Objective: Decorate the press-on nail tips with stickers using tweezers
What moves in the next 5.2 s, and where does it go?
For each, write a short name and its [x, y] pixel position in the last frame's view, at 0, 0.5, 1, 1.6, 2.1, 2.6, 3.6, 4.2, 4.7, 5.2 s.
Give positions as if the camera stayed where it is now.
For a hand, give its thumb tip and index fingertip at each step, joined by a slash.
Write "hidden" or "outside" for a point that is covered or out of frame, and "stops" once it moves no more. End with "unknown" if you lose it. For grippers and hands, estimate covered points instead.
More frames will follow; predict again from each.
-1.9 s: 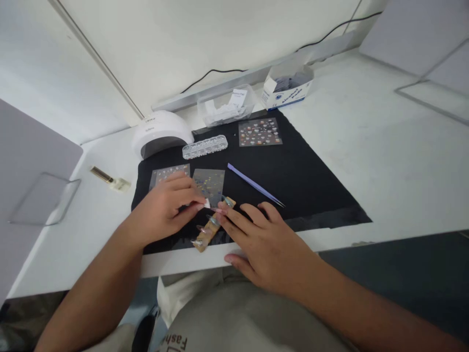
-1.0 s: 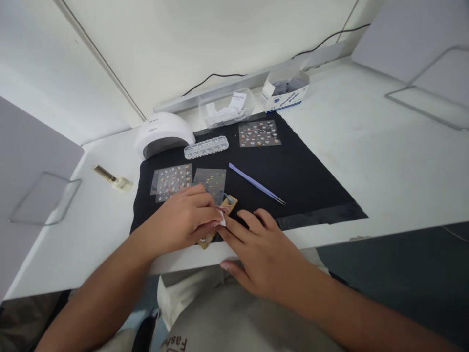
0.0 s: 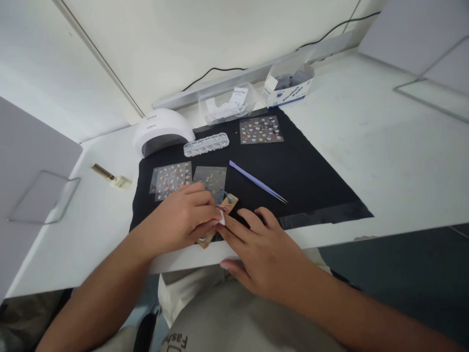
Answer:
small white wipe: [221, 218] [205, 214] [210, 227] [207, 225] [212, 226] [196, 223] [200, 235] [204, 236] [168, 223] [170, 221]
left hand: [220, 218]/[218, 222] [202, 212]/[205, 219] [207, 226]/[211, 231] [204, 224]/[205, 229] [208, 226]/[210, 230] [191, 222]/[197, 227] [195, 236]/[199, 240] [200, 237]/[204, 241] [161, 225]/[168, 228] [164, 221]/[170, 225]
right hand: [219, 258]/[213, 220] [222, 262]/[216, 223] [219, 271]/[212, 236] [214, 270]/[208, 235] [214, 269]/[207, 233] [217, 272]/[209, 234] [207, 281]/[196, 241] [208, 280]/[198, 242] [209, 280]/[197, 241] [204, 281]/[198, 241]

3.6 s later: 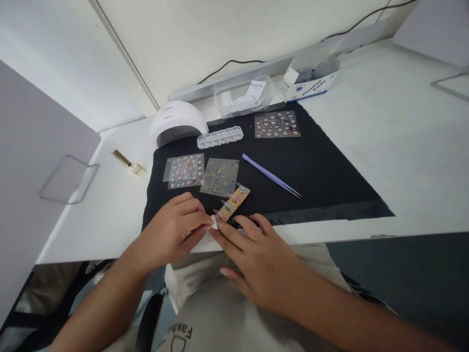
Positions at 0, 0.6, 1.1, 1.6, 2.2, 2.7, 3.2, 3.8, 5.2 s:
small white wipe: [214, 222] [218, 223] [183, 208] [184, 208] [183, 209] [178, 206] [192, 144] [230, 63] hidden
purple tweezers: [271, 176] [271, 176] [271, 176] [271, 176] [271, 176] [271, 176] [271, 176] [271, 176] [280, 139]
left hand: [209, 223]/[212, 227] [214, 224]/[218, 228] [177, 210]/[184, 213] [179, 207]/[184, 211] [177, 208]/[183, 211] [172, 206]/[178, 209] [188, 144]/[189, 143] [225, 63]/[220, 61] [190, 162]/[186, 156]
right hand: [218, 266]/[208, 228] [219, 266]/[210, 230] [219, 266]/[210, 228] [215, 266]/[210, 229] [212, 272]/[211, 230] [230, 280]/[220, 244] [342, 172]/[320, 169] [286, 149]/[287, 154] [285, 145]/[295, 150]

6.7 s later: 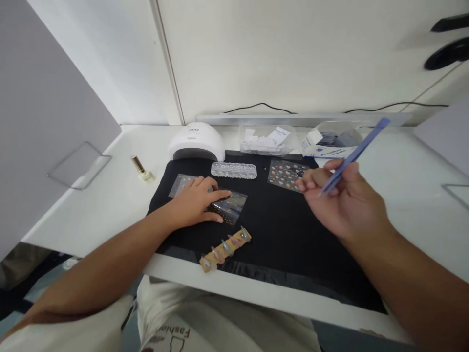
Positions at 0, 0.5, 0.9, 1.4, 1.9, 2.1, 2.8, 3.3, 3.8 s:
purple tweezers: [353, 156] [326, 174] [373, 176] [345, 204] [297, 214] [295, 216] [276, 211] [278, 213] [281, 216]
clear sticker sheet with yellow doodles: [227, 205] [227, 202] [234, 189] [246, 194] [245, 196] stops
left hand: [220, 212]/[224, 194] [224, 208]/[226, 195] [228, 202]/[229, 191] [240, 222]/[246, 203] [239, 225]/[246, 208] [236, 223]/[250, 210] [238, 222]/[249, 214] [237, 223]/[249, 213] [238, 222]/[247, 217]
right hand: [347, 159]/[324, 161] [318, 179]/[310, 175] [352, 175]/[332, 183] [348, 223]/[285, 216] [304, 230]/[263, 225] [294, 232]/[273, 226] [287, 229]/[266, 219] [289, 231]/[269, 221] [291, 237]/[268, 222]

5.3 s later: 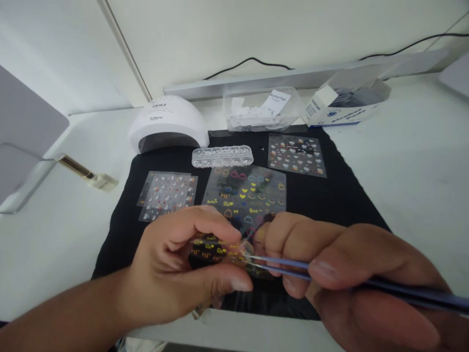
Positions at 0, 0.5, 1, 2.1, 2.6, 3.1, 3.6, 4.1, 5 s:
purple tweezers: hidden [359, 291] hidden [332, 292] hidden hidden hidden hidden hidden
clear sticker sheet with yellow doodles: [242, 210] [240, 211] [242, 213] [240, 214] [244, 220] [237, 213] [232, 208] stops
left hand: [254, 284]/[245, 245] [247, 263]/[257, 247] [242, 267]/[268, 253] [250, 272]/[274, 256] [246, 273]/[262, 246] [243, 267]/[254, 252] [238, 260]/[249, 249] [240, 265]/[256, 252] [242, 267]/[258, 253]

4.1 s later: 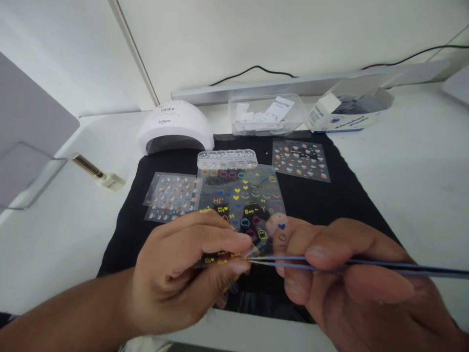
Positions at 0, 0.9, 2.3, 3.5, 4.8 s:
purple tweezers: hidden [358, 258] [357, 247] [359, 243] [356, 242]

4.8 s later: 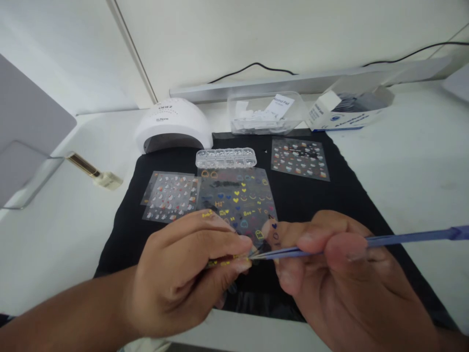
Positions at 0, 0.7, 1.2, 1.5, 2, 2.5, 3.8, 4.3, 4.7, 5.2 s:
wooden holder with nail tips: hidden [223, 280] [223, 280] [223, 280] [223, 280] [230, 250] [245, 227] [244, 226] stops
purple tweezers: [359, 243] [372, 248] hidden [428, 267] hidden [381, 253] [304, 220] [285, 227] [277, 227] [275, 227]
clear sticker sheet with yellow doodles: [237, 211] [227, 194] [208, 179] [203, 183] stops
left hand: [242, 257]/[257, 254] [233, 238]/[245, 226] [214, 197]/[213, 177] [178, 200]/[175, 168] [191, 312]/[184, 276] [196, 267]/[193, 264] [225, 238]/[218, 225] [224, 241]/[220, 227] [221, 240]/[221, 224] [219, 239]/[218, 225]
right hand: [351, 232]/[314, 256] [362, 236]/[312, 262] [361, 226]/[309, 246] [354, 236]/[310, 245] [316, 262]/[305, 265] [310, 239]/[308, 248] [271, 216]/[261, 227] [264, 221]/[248, 227] [262, 218]/[248, 225] [259, 219]/[246, 226]

